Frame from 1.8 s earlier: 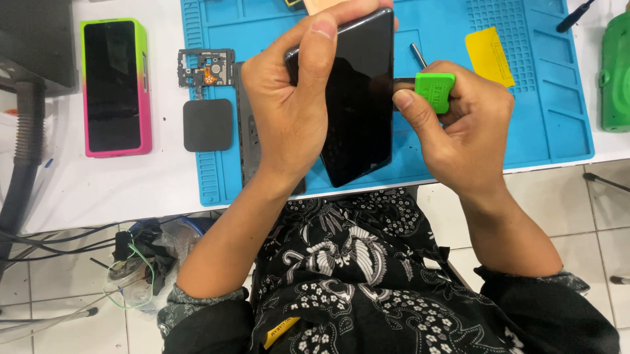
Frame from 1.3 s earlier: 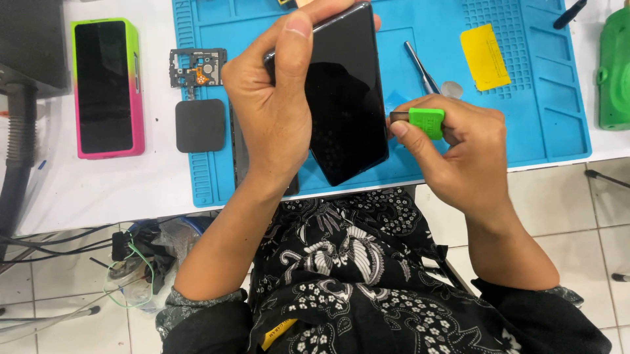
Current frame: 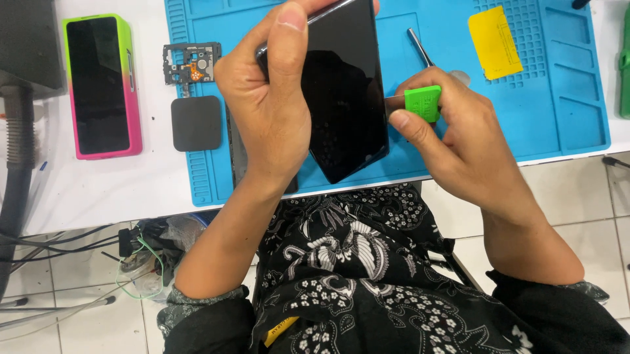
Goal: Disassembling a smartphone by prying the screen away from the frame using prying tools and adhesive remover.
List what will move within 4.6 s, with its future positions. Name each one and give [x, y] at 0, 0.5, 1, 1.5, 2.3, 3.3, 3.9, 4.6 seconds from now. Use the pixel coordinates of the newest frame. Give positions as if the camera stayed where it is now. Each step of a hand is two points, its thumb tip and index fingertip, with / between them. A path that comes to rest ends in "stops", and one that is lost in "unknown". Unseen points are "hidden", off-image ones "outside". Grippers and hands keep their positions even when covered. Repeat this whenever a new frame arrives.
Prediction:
green-handled metal pry blade: [416, 103] [416, 103] [420, 77] [426, 56] [426, 75] [415, 98] stops
left hand: [286, 15]/[333, 1] [294, 14]/[339, 3] [299, 13]/[343, 2] [304, 17]/[348, 8] [303, 22]/[342, 8] [294, 18]/[332, 27] [290, 20]/[329, 5] [294, 18]/[334, 8]
right hand: [395, 113]/[398, 106] [388, 113]/[408, 116] [390, 91]/[411, 97] [391, 67]/[416, 70] [391, 88]/[414, 90] [388, 109]/[406, 117] [383, 106]/[405, 119] [384, 110]/[402, 120]

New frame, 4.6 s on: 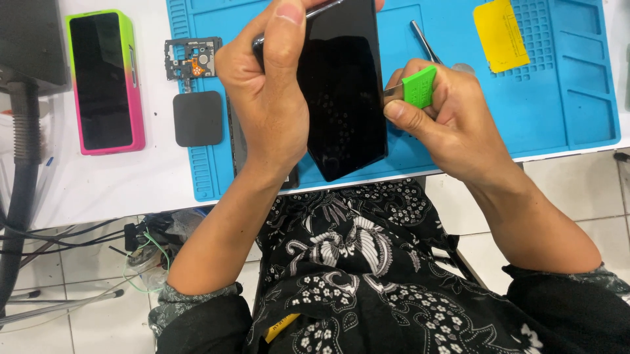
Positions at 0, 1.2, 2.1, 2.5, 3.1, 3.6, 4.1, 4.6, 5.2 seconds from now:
black smartphone: [336, 83] [329, 96] [265, 140] [253, 119] [276, 142] [298, 125] [293, 95] [211, 108] [278, 128]
green-handled metal pry blade: [413, 88] [412, 90] [355, 76] [355, 76] [355, 76] [355, 76] [355, 76] [355, 76] [444, 131]
translucent blue plastic card: hidden [417, 117] [506, 47] [487, 37] [442, 28] stops
left hand: [288, 10]/outside outside [169, 43]/[238, 20] [145, 43]/[198, 7] [162, 47]/[226, 25] [149, 20]/outside [208, 54]/[324, 49] [120, 89]/[271, 89] [200, 75]/[346, 92]
right hand: [383, 104]/[402, 115] [521, 42]/[526, 14] [477, 49]/[500, 27] [480, 56]/[483, 21] [323, 216]/[357, 132] [342, 170]/[344, 136] [331, 157]/[336, 122] [406, 64]/[392, 41] [418, 142]/[432, 109]

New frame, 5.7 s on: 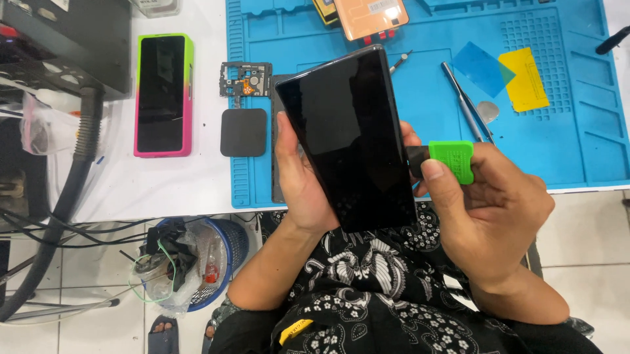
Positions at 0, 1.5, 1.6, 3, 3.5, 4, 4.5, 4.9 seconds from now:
black smartphone: [350, 138] [350, 137] [352, 135] [360, 134] [359, 131] [359, 128] stops
green-handled metal pry blade: [443, 161] [434, 154] [435, 152] [445, 141] [444, 141] [439, 141] [431, 142] [432, 140]
left hand: [276, 115]/[400, 120] [285, 137]/[296, 116] [289, 132]/[300, 114] [299, 127]/[367, 101] [299, 126]/[340, 97] [301, 120]/[349, 90] [293, 122]/[306, 95] [295, 116]/[333, 85]
right hand: [432, 159]/[436, 173] [414, 152]/[421, 171] [415, 150]/[422, 169] [420, 137]/[428, 151] [416, 140]/[418, 148] [413, 138]/[417, 150] [404, 143]/[407, 154] [403, 143]/[404, 151]

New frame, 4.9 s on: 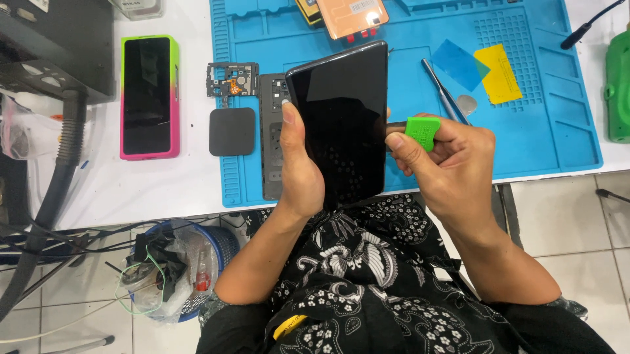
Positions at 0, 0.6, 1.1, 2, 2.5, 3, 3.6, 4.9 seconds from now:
black smartphone: [343, 123] [331, 122] [284, 90] [423, 129] [434, 171] [379, 163] [349, 167] [354, 197]
green-handled metal pry blade: [416, 132] [442, 121] [430, 133] hidden hidden [418, 128] stops
translucent blue plastic card: [460, 66] [460, 66] [460, 66] [460, 66] [460, 66] [460, 66] [460, 66] [443, 46]
left hand: [284, 112]/[320, 83] [269, 102]/[358, 89] [200, 101]/[299, 27] [427, 166]/[397, 119] [386, 106]/[448, 104] [332, 101]/[399, 92] [298, 114]/[370, 99] [301, 142]/[395, 135]
right hand: [389, 135]/[391, 144] [418, 120]/[419, 139] [424, 133]/[423, 148] [468, 123]/[438, 95] [488, 169]/[447, 133] [495, 161]/[494, 119] [561, 75]/[546, 83] [457, 72]/[446, 25]

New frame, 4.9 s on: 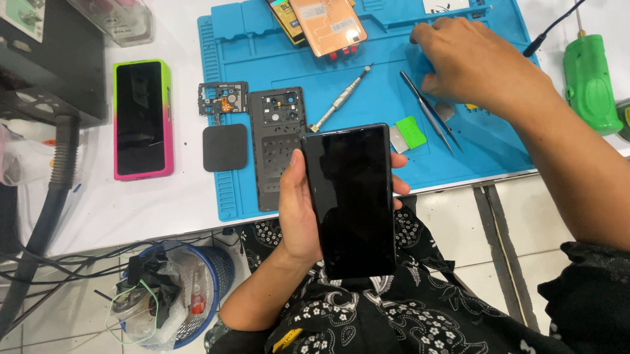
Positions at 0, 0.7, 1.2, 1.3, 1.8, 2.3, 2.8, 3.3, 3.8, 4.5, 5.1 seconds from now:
black smartphone: [351, 200] [367, 211] [380, 218] [379, 218] [380, 219] [387, 212] [386, 214] [391, 214] [393, 213] [393, 217] [396, 222]
translucent blue plastic card: [421, 59] [485, 132] [494, 187] [491, 187] [467, 190] [457, 191] [458, 186] hidden hidden hidden hidden
left hand: [299, 151]/[385, 140] [313, 160]/[411, 166] [329, 187]/[424, 176] [327, 186]/[423, 175] [333, 180]/[426, 176] [348, 183]/[424, 189] [363, 193]/[421, 188] [369, 202]/[425, 191] [374, 206]/[426, 195] [375, 211]/[421, 190] [379, 218]/[422, 196]
right hand: [436, 81]/[422, 40] [476, 136]/[475, 130] [473, 185]/[471, 185] [470, 186]/[469, 186] [453, 190]/[449, 198] [449, 187]/[450, 184] [422, 192]/[431, 187] [409, 201]/[418, 199] [406, 207]/[413, 200] [400, 212]/[408, 203] [412, 215]/[420, 209]

